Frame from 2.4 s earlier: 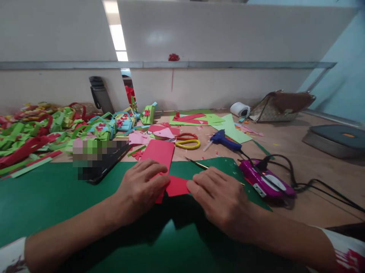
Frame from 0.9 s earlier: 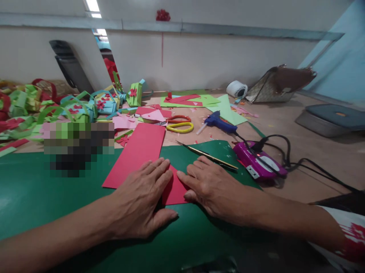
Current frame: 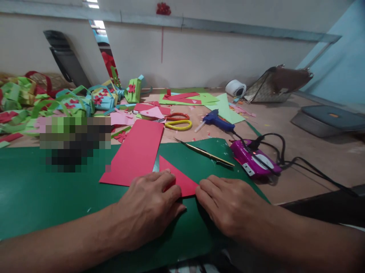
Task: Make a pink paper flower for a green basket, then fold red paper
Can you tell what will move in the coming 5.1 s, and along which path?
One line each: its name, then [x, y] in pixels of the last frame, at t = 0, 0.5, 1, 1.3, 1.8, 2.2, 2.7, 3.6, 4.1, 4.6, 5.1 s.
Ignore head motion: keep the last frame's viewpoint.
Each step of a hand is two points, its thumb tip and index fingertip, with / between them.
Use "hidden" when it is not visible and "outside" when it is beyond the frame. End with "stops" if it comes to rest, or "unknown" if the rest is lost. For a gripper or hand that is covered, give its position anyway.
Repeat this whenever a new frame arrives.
left hand: [181, 200]/[174, 200] [173, 187]/[174, 197] [168, 183]/[165, 194] [166, 181]/[162, 193] stops
right hand: [207, 199]/[201, 202] [193, 186]/[198, 193] [191, 180]/[203, 191] [192, 182]/[204, 191] [191, 182]/[207, 190] [192, 182]/[207, 190] [195, 180]/[205, 190] [196, 182]/[197, 188] [192, 181]/[201, 192] stops

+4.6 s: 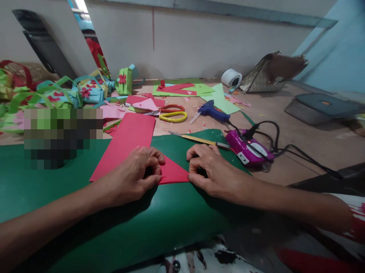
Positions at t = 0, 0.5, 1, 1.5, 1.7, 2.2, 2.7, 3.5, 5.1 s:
small red folded paper: [171, 171] [171, 172] [171, 172] [170, 168] [169, 168] [169, 171] [169, 171] [168, 167] [182, 174]
gold craft knife: [200, 140] [200, 140] [200, 140] [200, 140] [200, 140] [200, 140] [200, 140] [200, 140] [223, 163]
left hand: [162, 174]/[156, 182] [162, 175]/[155, 183] [160, 175]/[158, 182] [160, 181]/[180, 184] [159, 183]/[180, 184] [136, 181]/[163, 188] [135, 184]/[156, 190] [161, 209]/[174, 191] [183, 183]/[178, 182]
right hand: [190, 173]/[199, 182] [189, 173]/[199, 181] [191, 173]/[194, 178] [193, 181]/[181, 182] [192, 188]/[187, 186] [210, 191]/[201, 184] [212, 191]/[206, 188] [192, 192]/[178, 186] [236, 167]/[217, 164]

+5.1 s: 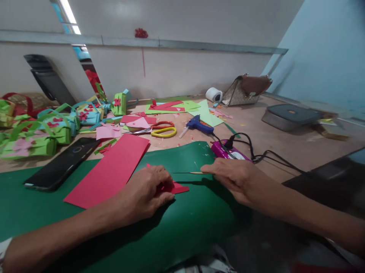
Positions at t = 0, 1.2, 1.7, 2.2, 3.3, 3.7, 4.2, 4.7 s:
gold craft knife: [200, 173] [207, 181] [208, 187] [207, 190] [204, 194] [201, 197] [195, 197] [195, 189]
left hand: [172, 195]/[168, 194] [170, 191]/[173, 195] [172, 188]/[170, 194] [172, 186]/[170, 193] [172, 188]/[170, 192] [172, 188]/[171, 190] [172, 187]/[171, 189] [167, 186]/[168, 190]
right hand: [217, 176]/[201, 174] [223, 182]/[212, 184] [226, 185]/[213, 188] [234, 190]/[212, 190] [234, 204]/[209, 197] [229, 204]/[206, 199] [223, 205]/[201, 201] [217, 190]/[198, 190]

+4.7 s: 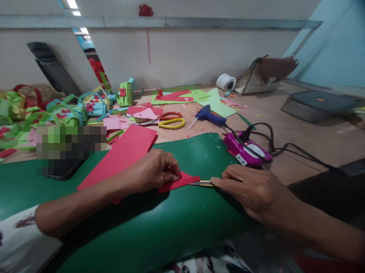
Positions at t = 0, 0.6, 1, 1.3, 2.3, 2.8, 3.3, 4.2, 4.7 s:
small red folded paper: [180, 180] [177, 180] [176, 181] [177, 179] [177, 178] [178, 179] [177, 178] [171, 183] [172, 169]
gold craft knife: [208, 183] [208, 185] [208, 187] [208, 186] [208, 188] [205, 191] [193, 189] [198, 171] [183, 173]
left hand: [177, 179]/[179, 183] [172, 179]/[171, 184] [171, 177]/[179, 181] [166, 177]/[173, 188] [167, 181]/[170, 187] [169, 181]/[172, 187] [168, 181]/[172, 186] [168, 171]/[173, 180] [158, 150]/[162, 153]
right hand: [232, 185]/[211, 184] [233, 187]/[213, 187] [234, 191]/[212, 187] [233, 190]/[212, 187] [234, 193]/[214, 191] [227, 193]/[210, 195] [215, 194]/[201, 198] [213, 174]/[199, 172] [184, 186]/[185, 183]

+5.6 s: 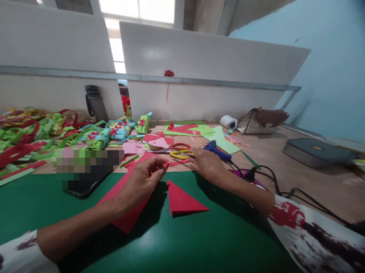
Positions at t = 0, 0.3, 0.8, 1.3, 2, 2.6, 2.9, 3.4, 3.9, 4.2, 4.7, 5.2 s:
small red folded paper: [182, 201] [182, 201] [179, 189] [173, 187] [165, 177] [139, 169] [130, 161] [127, 162] [120, 169] stops
long red rectangular paper: [129, 190] [129, 190] [129, 190] [129, 190] [129, 190] [129, 190] [127, 193] [146, 195] [173, 191] [176, 187] [179, 178] [173, 174]
gold craft knife: [191, 158] [193, 160] [197, 163] stops
thin red paper strip: [176, 163] [184, 159] stops
left hand: [166, 168]/[169, 167] [152, 172]/[156, 167] [159, 183]/[162, 176] [172, 191]/[172, 188] [158, 169]/[155, 177] [130, 165]/[124, 172] [123, 159]/[112, 168] [119, 160]/[115, 168] [140, 205]/[158, 182] [154, 202]/[165, 202] [175, 209]/[179, 213] [167, 202]/[166, 212]
right hand: [189, 159]/[191, 154] [183, 174]/[186, 171] [190, 189]/[186, 194] [182, 176]/[175, 180] [180, 165]/[182, 160] [163, 179]/[162, 179] [151, 189]/[152, 189] [172, 196]/[170, 195] [197, 183]/[191, 186] [196, 183]/[188, 186] [205, 202]/[195, 211] [192, 195]/[201, 205]

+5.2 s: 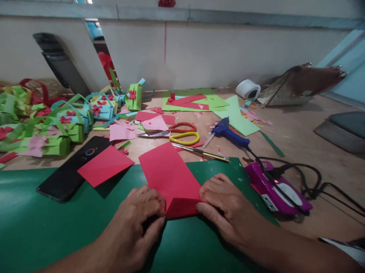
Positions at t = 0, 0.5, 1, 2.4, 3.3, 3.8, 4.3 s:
long red rectangular paper: [171, 180] [169, 183] [164, 180] [165, 178] [166, 176] [161, 175] [158, 177]
left hand: [163, 212]/[161, 227] [169, 212]/[173, 222] [172, 201]/[165, 218] [169, 187]/[163, 199] [170, 186]/[168, 187] [177, 198]/[178, 203] unknown
right hand: [196, 201]/[207, 214] [205, 197]/[201, 207] [199, 194]/[207, 209] [210, 185]/[213, 199] [209, 187]/[205, 193] [204, 204]/[193, 202] [197, 206]/[185, 198]

